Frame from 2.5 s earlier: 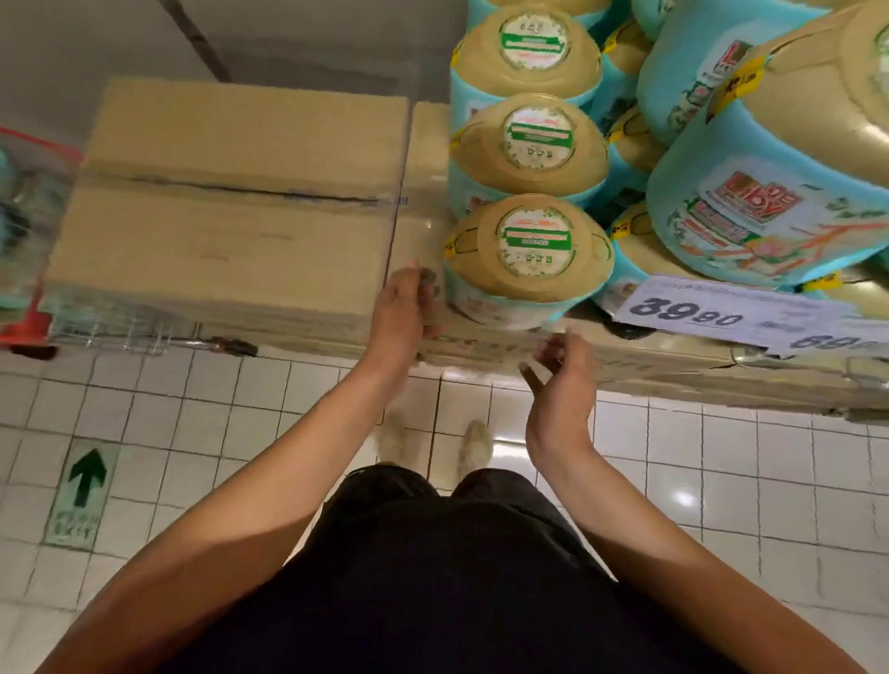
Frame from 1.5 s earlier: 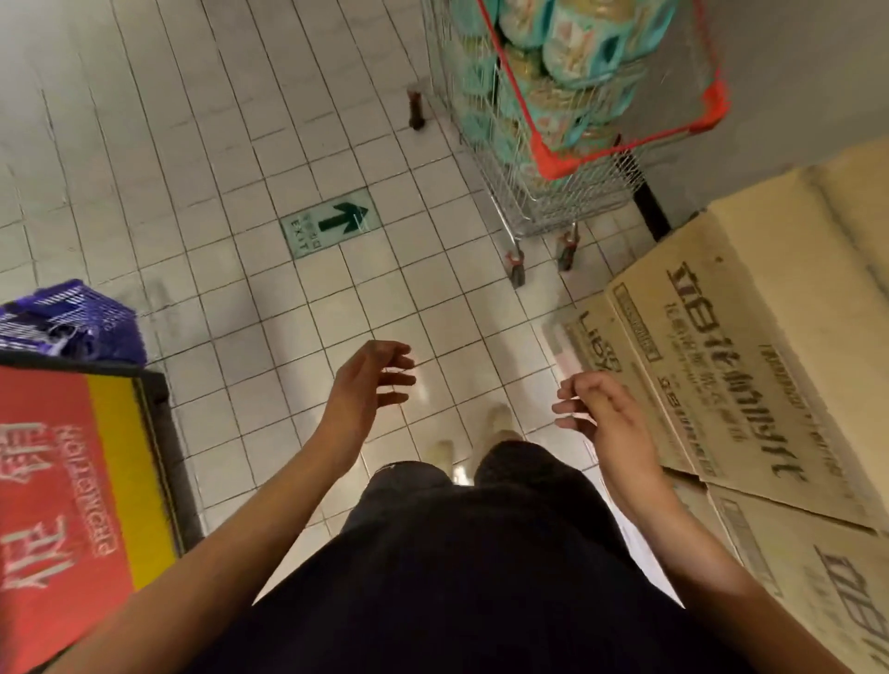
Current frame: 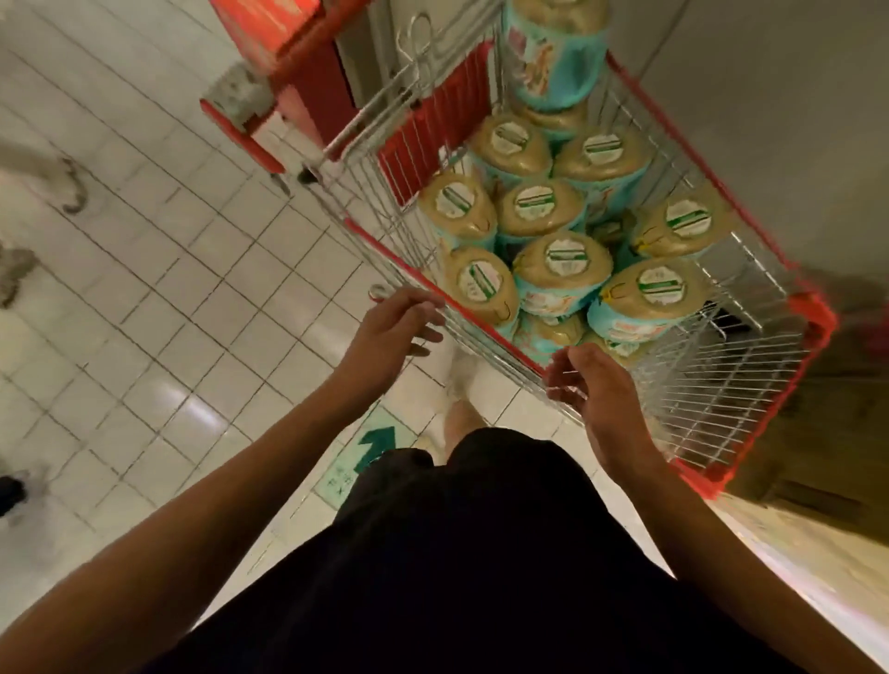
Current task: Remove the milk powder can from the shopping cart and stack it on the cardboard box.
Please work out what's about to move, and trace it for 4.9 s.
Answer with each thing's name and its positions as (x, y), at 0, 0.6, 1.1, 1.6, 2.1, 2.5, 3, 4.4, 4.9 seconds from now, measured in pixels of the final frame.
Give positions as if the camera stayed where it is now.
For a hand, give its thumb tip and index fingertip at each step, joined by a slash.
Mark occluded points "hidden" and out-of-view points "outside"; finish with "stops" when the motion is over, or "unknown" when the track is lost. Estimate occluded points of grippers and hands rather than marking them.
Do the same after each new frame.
teal can with gold lid: (556, 50) (556, 50) (553, 41) (573, 109) (690, 379) (858, 673) outside outside outside
left hand: (421, 311)/(438, 311) (481, 91)/(494, 104) (508, 54)/(518, 86) (533, 78)/(553, 126) (667, 313)/(658, 357) (841, 567)/(793, 590) outside outside outside
right hand: (573, 352)/(554, 361) (568, 73)/(554, 73) outside/(566, 37) (602, 67)/(597, 94) (761, 410)/(728, 392) outside outside outside outside

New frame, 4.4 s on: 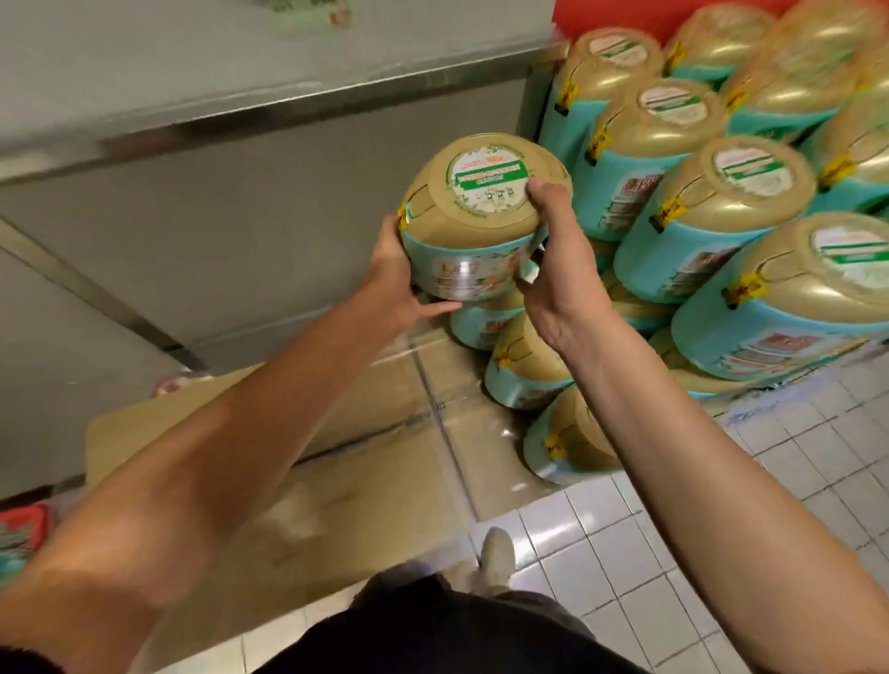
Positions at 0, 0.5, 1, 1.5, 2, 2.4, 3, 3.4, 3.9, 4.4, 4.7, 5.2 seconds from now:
teal can with gold lid: (482, 215) (488, 153) stops
left hand: (403, 210)/(439, 233) (423, 148)/(461, 168) (429, 167)/(461, 178) (406, 293)/(420, 291) outside outside outside outside outside outside outside outside
right hand: (531, 191)/(510, 194) (537, 96)/(506, 114) (555, 94)/(521, 123) (479, 280)/(467, 283) (188, 639)/(172, 671) outside outside outside outside outside outside outside

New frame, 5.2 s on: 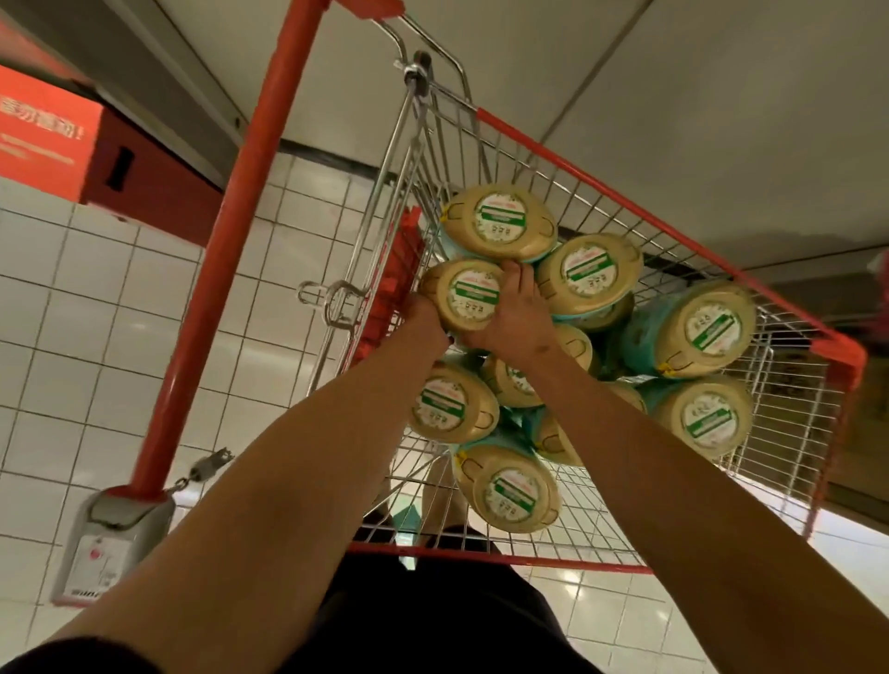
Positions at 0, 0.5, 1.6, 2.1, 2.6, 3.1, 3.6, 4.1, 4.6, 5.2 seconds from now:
teal can with gold lid: (471, 295) (468, 293) (788, 656) outside outside outside outside outside outside outside
left hand: (430, 283)/(444, 299) (411, 296)/(446, 286) (699, 495)/(718, 533) outside outside outside outside outside outside outside
right hand: (455, 337)/(508, 267) (455, 333)/(506, 268) outside outside outside outside outside outside outside outside

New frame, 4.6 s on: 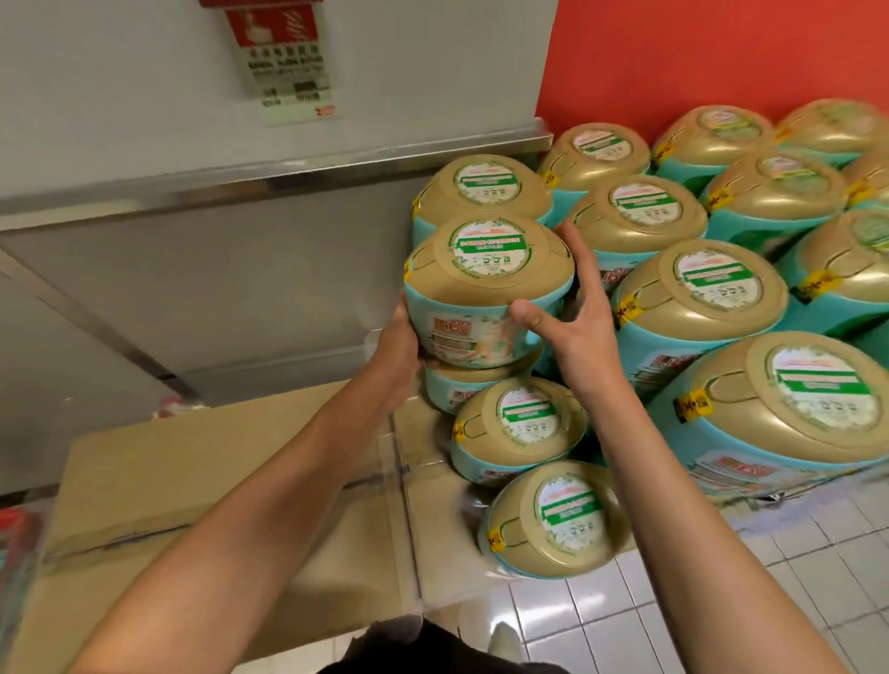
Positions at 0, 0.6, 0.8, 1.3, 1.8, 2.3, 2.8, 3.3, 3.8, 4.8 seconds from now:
teal can with gold lid: (488, 288) (494, 293) (505, 294) (506, 295) (504, 294) (505, 294) (505, 294) (505, 294) (505, 294) hidden
left hand: (405, 297)/(445, 307) (407, 317)/(440, 322) (419, 305)/(445, 318) (426, 329)/(449, 330) (445, 363)/(451, 333) (437, 362)/(436, 349) (433, 349)/(448, 350) (437, 351)/(447, 348) (390, 486)/(405, 482) unknown
right hand: (507, 302)/(562, 229) (536, 305)/(586, 264) (546, 305)/(595, 266) (497, 360)/(579, 300) (499, 367)/(579, 308) (511, 397)/(554, 345) (508, 567)/(520, 487) (506, 567)/(522, 485) (491, 595)/(490, 557) outside

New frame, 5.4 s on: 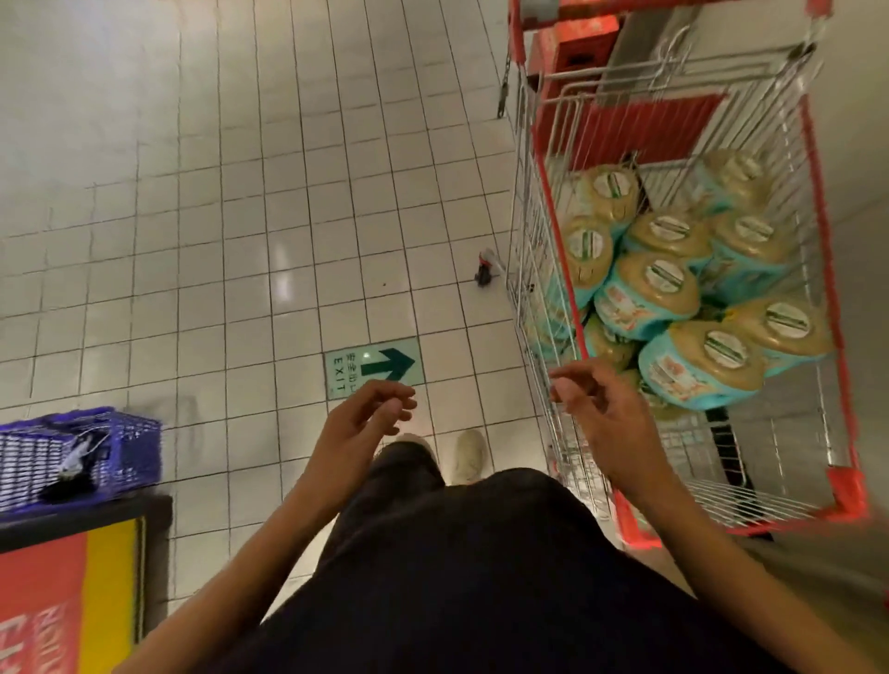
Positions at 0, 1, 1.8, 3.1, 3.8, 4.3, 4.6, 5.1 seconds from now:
teal can with gold lid: (607, 199) (607, 199) (609, 185) (672, 101) (663, 317) outside outside outside
left hand: (396, 403)/(411, 396) (605, 145)/(607, 155) (586, 192)/(589, 200) (648, 130)/(655, 157) (679, 300)/(638, 345) (647, 620)/(593, 641) outside outside
right hand: (560, 383)/(552, 378) (624, 205)/(628, 198) (581, 189)/(640, 199) (638, 95)/(733, 100) (635, 279)/(670, 374) (557, 670)/outside outside outside

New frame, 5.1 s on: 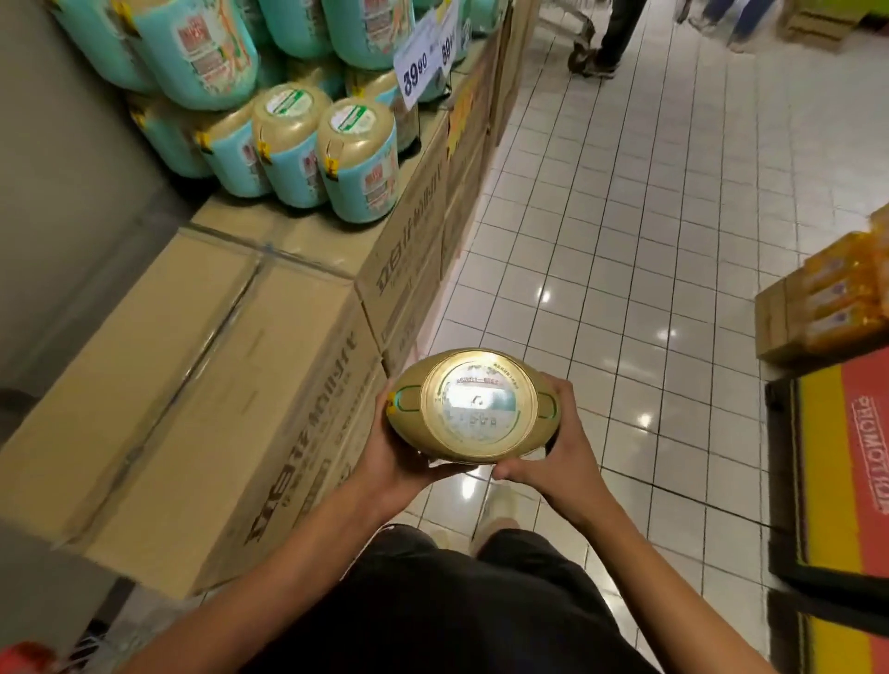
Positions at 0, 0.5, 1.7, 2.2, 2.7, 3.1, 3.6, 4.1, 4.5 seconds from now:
teal can with gold lid: (474, 406) (460, 112) outside outside outside hidden hidden hidden hidden
left hand: (405, 384)/(449, 391) (374, 182)/(417, 197) (196, 99)/(234, 100) (217, 94)/(248, 94) (320, 273)/(325, 287) outside outside outside unknown
right hand: (485, 459)/(524, 373) (479, 169)/(471, 128) (292, 22)/outside (317, 57)/(313, 30) (358, 228)/(334, 222) (401, 532)/(383, 549) outside outside outside

